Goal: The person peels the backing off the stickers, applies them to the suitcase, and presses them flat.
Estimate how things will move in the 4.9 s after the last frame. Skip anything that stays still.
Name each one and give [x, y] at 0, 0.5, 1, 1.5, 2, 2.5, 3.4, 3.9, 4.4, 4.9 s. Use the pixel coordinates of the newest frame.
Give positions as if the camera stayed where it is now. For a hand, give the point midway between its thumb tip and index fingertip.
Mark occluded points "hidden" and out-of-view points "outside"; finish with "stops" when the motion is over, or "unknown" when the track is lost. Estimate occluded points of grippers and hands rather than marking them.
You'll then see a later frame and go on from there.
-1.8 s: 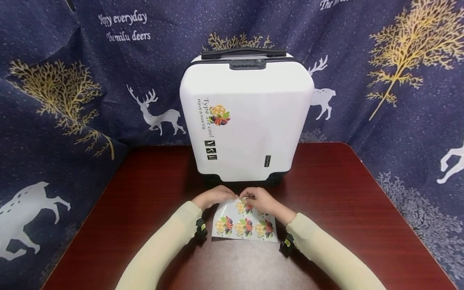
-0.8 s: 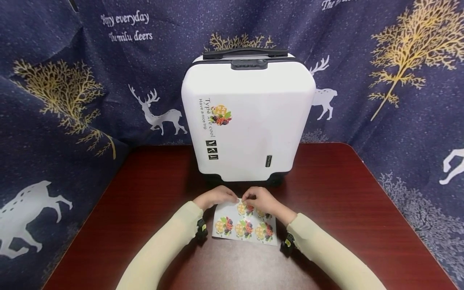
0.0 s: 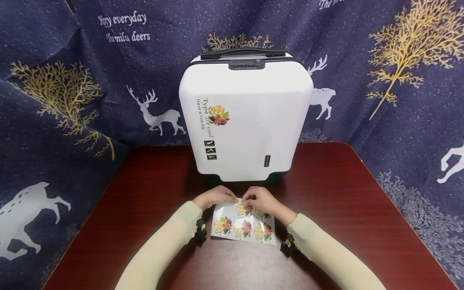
right hand: [242, 204] [243, 204] [244, 205] [245, 206] [246, 207] [246, 209] [249, 210] stops

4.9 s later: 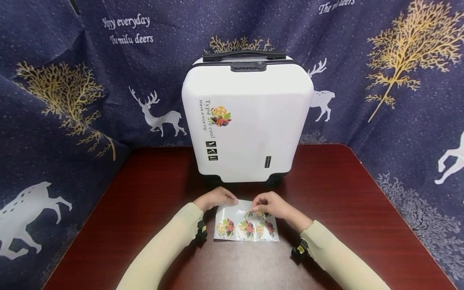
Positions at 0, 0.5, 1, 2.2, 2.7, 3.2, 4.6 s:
colorful fruit sticker: [252, 213] [252, 213] [252, 210] [252, 196] [252, 187] [253, 176] [256, 144]
right hand: [252, 210] [253, 209] [255, 205] [258, 194] [260, 185] [263, 174] [265, 140]

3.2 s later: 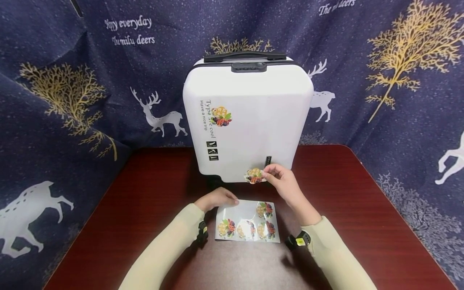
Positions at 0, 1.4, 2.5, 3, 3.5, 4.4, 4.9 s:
colorful fruit sticker: [254, 176] [256, 144] [256, 124] [255, 119] stops
right hand: [263, 174] [265, 140] [266, 121] [266, 116] [265, 114] stops

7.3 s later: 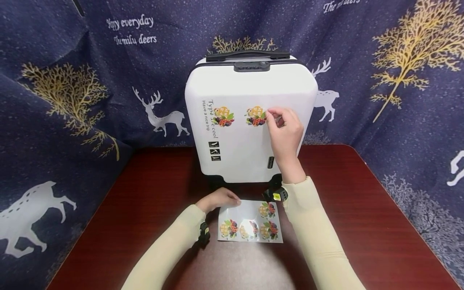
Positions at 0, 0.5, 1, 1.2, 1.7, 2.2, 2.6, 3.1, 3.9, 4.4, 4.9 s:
right hand: [268, 110] [270, 109] [273, 118] [274, 122] [273, 139] [273, 156] [272, 170] [269, 184] [268, 198] [268, 202] [268, 203]

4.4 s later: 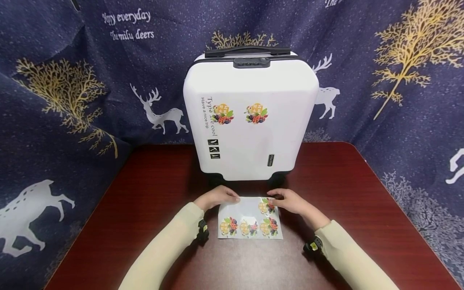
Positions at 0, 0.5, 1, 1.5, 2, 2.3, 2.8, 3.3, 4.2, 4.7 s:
left hand: [238, 201] [238, 202] [238, 202] [239, 201] [243, 199] [248, 198] [251, 200] [252, 203] stops
right hand: [267, 199] [267, 201] [267, 203] [267, 204] [265, 204] [264, 205] [262, 205] [261, 206] [256, 205] [255, 205]

